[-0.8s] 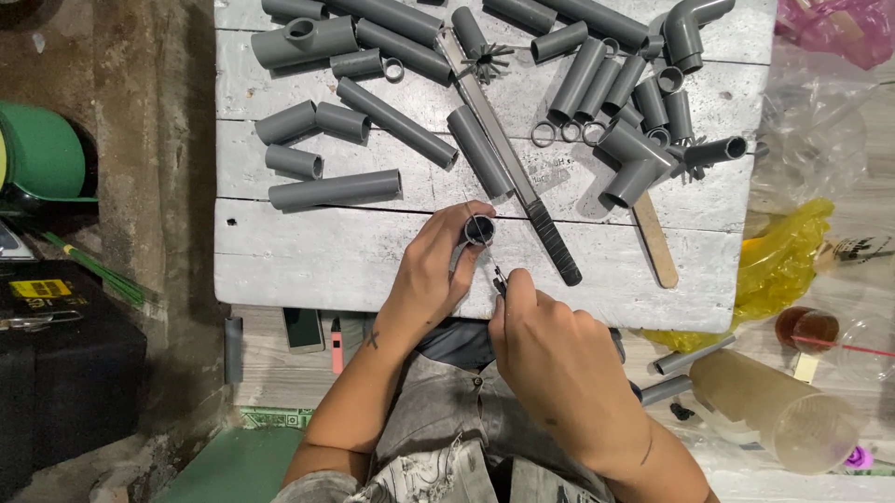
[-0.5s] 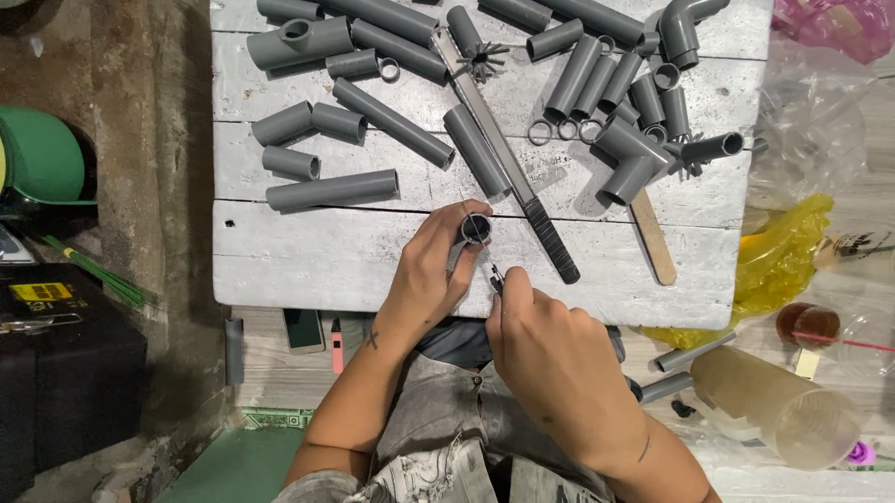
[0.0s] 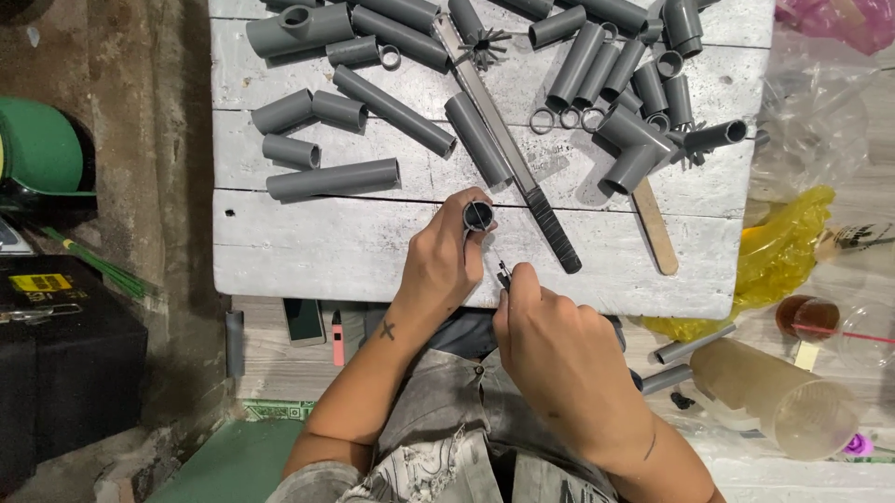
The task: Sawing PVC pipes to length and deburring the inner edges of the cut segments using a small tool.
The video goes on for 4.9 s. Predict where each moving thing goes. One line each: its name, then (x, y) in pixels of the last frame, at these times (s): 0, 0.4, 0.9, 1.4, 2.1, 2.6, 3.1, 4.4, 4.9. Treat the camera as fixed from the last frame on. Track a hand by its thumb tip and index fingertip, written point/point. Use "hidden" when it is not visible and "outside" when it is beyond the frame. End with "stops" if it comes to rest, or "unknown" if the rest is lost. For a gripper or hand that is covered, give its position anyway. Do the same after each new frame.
small thin-bladed hand saw: (501, 270) (494, 256) (494, 255) (501, 272) (505, 276) (504, 277) (503, 278) (487, 247) (488, 245)
left hand: (472, 233)/(483, 206) (475, 226)/(482, 205) (477, 228)/(482, 199) (487, 222)/(483, 205) (474, 230)/(483, 207) (473, 229)/(484, 212) (479, 232)/(486, 212) (484, 224)/(480, 204) (490, 225)/(481, 201)
right hand: (513, 299)/(530, 315) (510, 279)/(523, 313) (506, 282)/(520, 300) (508, 311)/(522, 322) (516, 307)/(532, 333) (514, 310)/(528, 332) (520, 307)/(529, 335) (497, 280)/(508, 291) (487, 284)/(507, 285)

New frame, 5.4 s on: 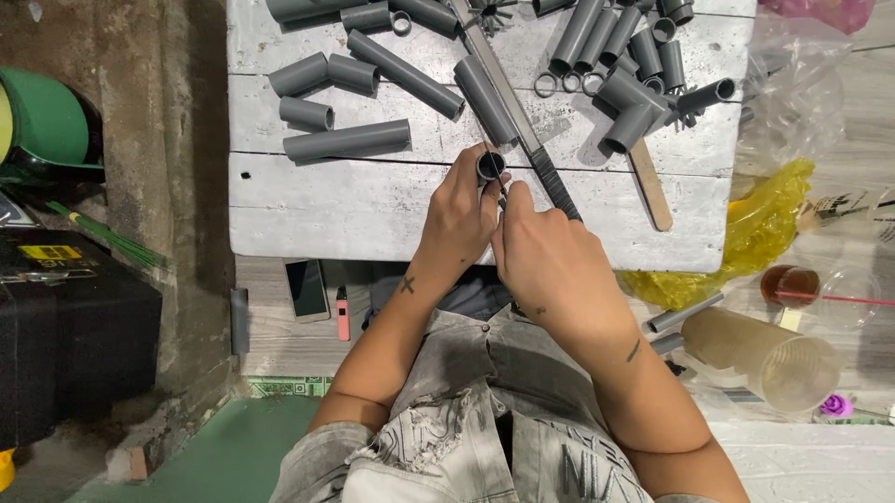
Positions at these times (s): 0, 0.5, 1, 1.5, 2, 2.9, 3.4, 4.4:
small thin-bladed hand saw: (502, 189) (496, 193) (493, 186) (495, 189) (513, 226) (506, 203) (508, 203) (502, 178)
right hand: (503, 228)/(518, 232) (505, 231)/(516, 231) (503, 232)/(512, 228) (504, 234)/(512, 236) (522, 250)/(530, 281) (540, 236)/(533, 266) (532, 236)/(531, 261) (500, 205)/(520, 221)

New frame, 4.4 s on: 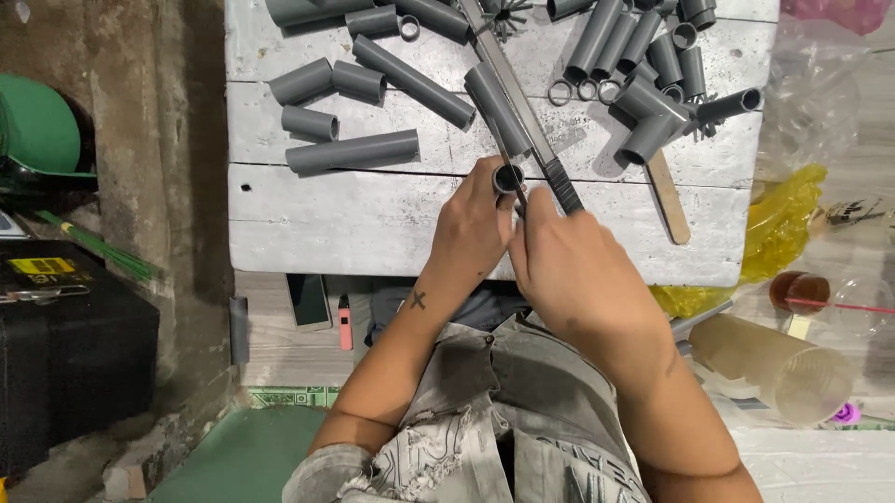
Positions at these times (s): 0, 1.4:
small thin-bladed hand saw: (520, 196) (538, 230)
right hand: (518, 225)/(539, 241) (527, 245)/(547, 257)

